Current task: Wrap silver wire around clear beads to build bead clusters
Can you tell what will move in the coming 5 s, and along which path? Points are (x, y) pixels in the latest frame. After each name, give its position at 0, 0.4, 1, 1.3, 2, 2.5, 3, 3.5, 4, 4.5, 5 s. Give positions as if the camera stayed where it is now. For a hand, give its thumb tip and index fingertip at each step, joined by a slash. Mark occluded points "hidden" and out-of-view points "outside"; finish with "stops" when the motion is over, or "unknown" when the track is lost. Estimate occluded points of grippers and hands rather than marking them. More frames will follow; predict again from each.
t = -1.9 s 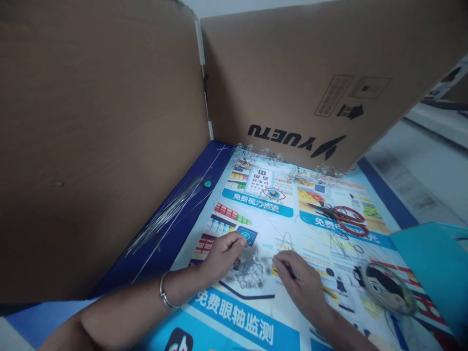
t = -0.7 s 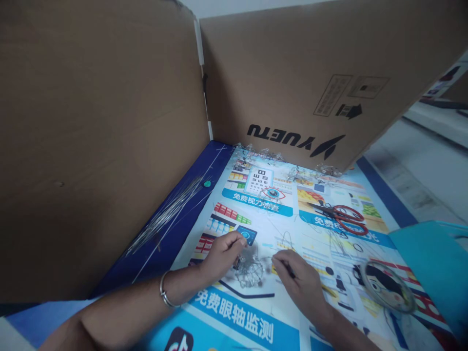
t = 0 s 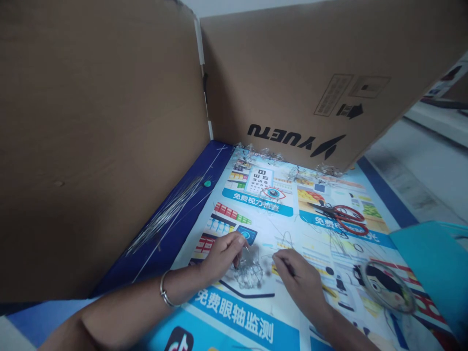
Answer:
clear bead cluster on silver wire: (249, 265) (249, 266) (251, 266) (251, 268) (256, 270) (257, 270) (257, 271) (256, 272) (255, 272) (254, 271) (251, 273)
left hand: (244, 237)/(248, 249) (244, 236)/(246, 250) (247, 240)/(246, 252) (249, 242)/(246, 250) (251, 242)/(249, 249) (253, 244)/(246, 254) (254, 245)/(246, 254) (252, 246)/(245, 255) stops
right hand: (277, 257)/(275, 262) (277, 254)/(277, 256) (285, 237)/(283, 242) (278, 237)/(276, 231) (259, 249)/(253, 246) (261, 249)/(256, 251) (261, 251)/(257, 256) stops

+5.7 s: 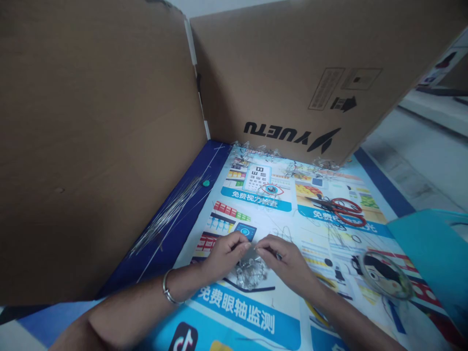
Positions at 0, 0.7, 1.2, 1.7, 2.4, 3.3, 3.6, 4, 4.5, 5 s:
clear bead cluster on silver wire: (252, 269) (252, 269) (251, 266) (254, 264) (254, 267) (251, 260) stops
left hand: (249, 244)/(246, 251) (249, 244)/(247, 251) (246, 242)/(250, 245) (242, 248)/(247, 256) (256, 253)/(250, 254) (247, 243)/(245, 247) (246, 244)/(245, 247) (239, 246)/(239, 247) (241, 246)/(239, 250) (239, 258)/(243, 263)
right hand: (259, 249)/(257, 255) (259, 248)/(257, 255) (261, 249)/(261, 256) (263, 246)/(261, 250) (259, 244)/(257, 248) (308, 287)/(294, 267) (294, 277)/(286, 261) (304, 287)/(297, 268) (280, 270)/(276, 260) (261, 271)/(249, 264)

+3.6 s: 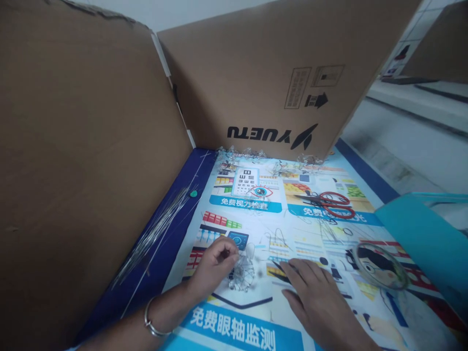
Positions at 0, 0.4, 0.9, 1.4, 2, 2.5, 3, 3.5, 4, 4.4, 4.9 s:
clear bead cluster on silver wire: (242, 271) (240, 271) (241, 271) (240, 275) (239, 275) (239, 276) (239, 278) stops
left hand: (236, 255)/(235, 260) (230, 258)/(229, 260) (231, 259)/(229, 264) (230, 272)/(234, 278) (230, 268)/(231, 272) (233, 265)/(232, 267) (235, 266)/(233, 266) (235, 266)/(233, 266) (235, 264)/(232, 265) stops
right hand: (290, 284)/(281, 267) (302, 293)/(292, 273) (274, 279)/(268, 269) (251, 286)/(239, 279) (256, 290)/(242, 284) (258, 288)/(244, 284) (258, 287)/(243, 286) (255, 288)/(243, 288) (256, 290)/(243, 289) (256, 296)/(244, 292) (253, 303)/(240, 296)

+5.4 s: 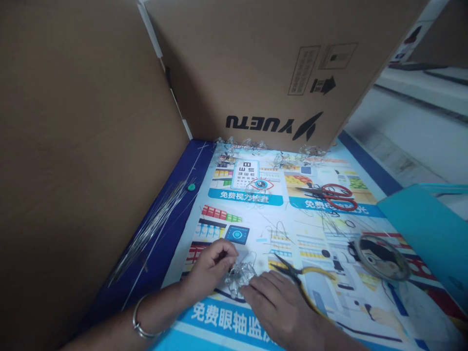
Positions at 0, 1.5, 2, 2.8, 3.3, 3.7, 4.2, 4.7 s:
left hand: (235, 257)/(234, 260) (236, 258)/(235, 263) (233, 257)/(233, 262) (236, 262)/(235, 256) (240, 279)/(236, 239) (233, 271)/(238, 238) (226, 274)/(230, 244) (232, 273)/(228, 248)
right hand: (256, 298)/(242, 291) (262, 257)/(260, 243) (253, 253)/(254, 264) (254, 249)/(253, 258) (254, 248)/(255, 259) (252, 249)/(253, 261) (251, 270)/(248, 279) (252, 292)/(243, 287)

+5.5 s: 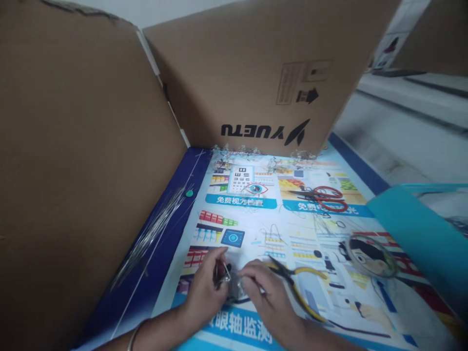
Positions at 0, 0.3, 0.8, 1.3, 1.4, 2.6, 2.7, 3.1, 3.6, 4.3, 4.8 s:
clear bead cluster on silver wire: (234, 283) (236, 281) (233, 278) (234, 276) (235, 276) (238, 274) (238, 274) (238, 274) (238, 275) stops
left hand: (221, 282)/(226, 252) (225, 277)/(226, 250) (219, 268)/(221, 249) (225, 271)/(226, 255) (225, 270)/(228, 257) (224, 286)/(232, 261) (225, 286)/(232, 261) (228, 286)/(230, 263) (227, 289)/(229, 268) (222, 280)/(230, 266) (227, 268)/(226, 266)
right hand: (245, 280)/(239, 284) (246, 263)/(243, 271) (248, 256)/(245, 263) (251, 255)/(248, 261) (251, 255)/(247, 260) (253, 250)/(250, 260) (254, 249)/(251, 259) (254, 249)/(251, 260) (255, 247)/(253, 254) (253, 248)/(251, 257) (253, 249)/(251, 259)

